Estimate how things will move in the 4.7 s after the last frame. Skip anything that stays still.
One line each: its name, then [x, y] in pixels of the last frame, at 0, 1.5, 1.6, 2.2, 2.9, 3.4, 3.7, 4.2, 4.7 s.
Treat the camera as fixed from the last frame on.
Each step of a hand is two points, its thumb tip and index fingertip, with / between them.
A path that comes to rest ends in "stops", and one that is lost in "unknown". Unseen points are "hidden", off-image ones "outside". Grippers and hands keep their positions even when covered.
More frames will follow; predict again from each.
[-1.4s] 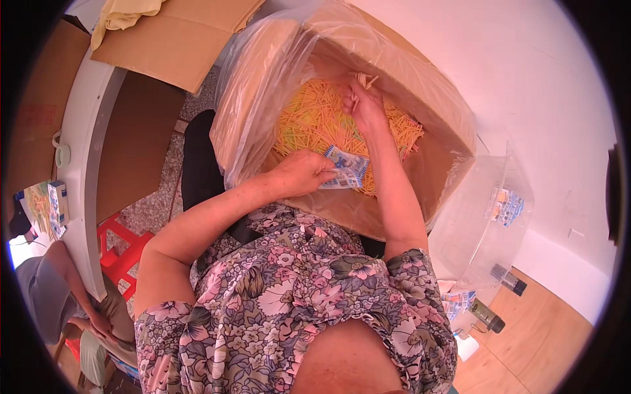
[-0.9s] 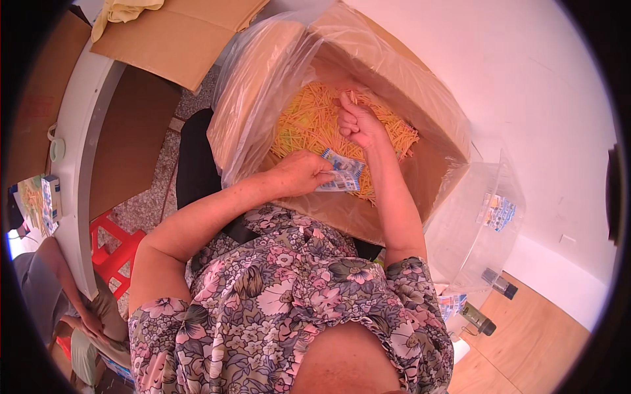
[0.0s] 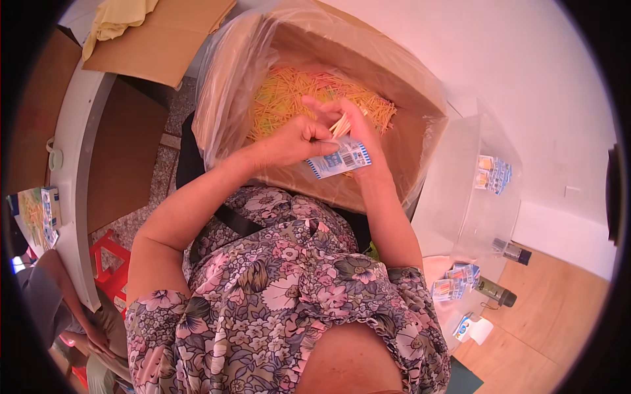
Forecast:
blue and white plastic packet: [339, 158] [315, 111] [320, 114] [327, 134] [338, 135] [341, 135] [331, 141] [364, 178] [445, 286]
bunch of thin yellow sticks: [341, 125] [350, 177] [363, 158] [346, 125] [344, 135] [337, 140] [329, 146] hidden hidden
left hand: [333, 154]/[333, 156] [310, 112]/[311, 114] [312, 116]/[313, 113] [326, 132]/[330, 129] [328, 132]/[333, 136] [331, 132]/[336, 135] [330, 134]/[333, 139] [315, 129]/[321, 129] [327, 135]/[327, 138]
right hand: [344, 101]/[331, 112] [345, 151]/[351, 160] [350, 136]/[356, 146] [336, 108]/[348, 116] [368, 97]/[371, 98] [362, 117]/[364, 119] [349, 125]/[357, 119] [374, 195]/[377, 183] [455, 281]/[465, 274]

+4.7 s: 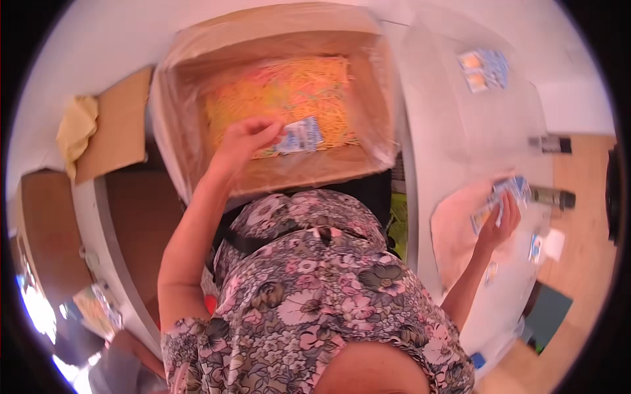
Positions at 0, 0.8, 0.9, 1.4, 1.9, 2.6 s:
blue and white plastic packet: [299, 136] [299, 136] [299, 136] [285, 143] stops
left hand: [278, 125]/[282, 127] [293, 126]/[296, 125] [287, 125]/[289, 120] [283, 144]/[283, 138] [269, 149]/[267, 150] [267, 154]/[267, 157]
right hand: [498, 203]/[505, 191] [275, 228]/[249, 234] [271, 212]/[246, 212] [296, 136]/[298, 129] [328, 75]/[329, 69] [318, 69]/[323, 70]

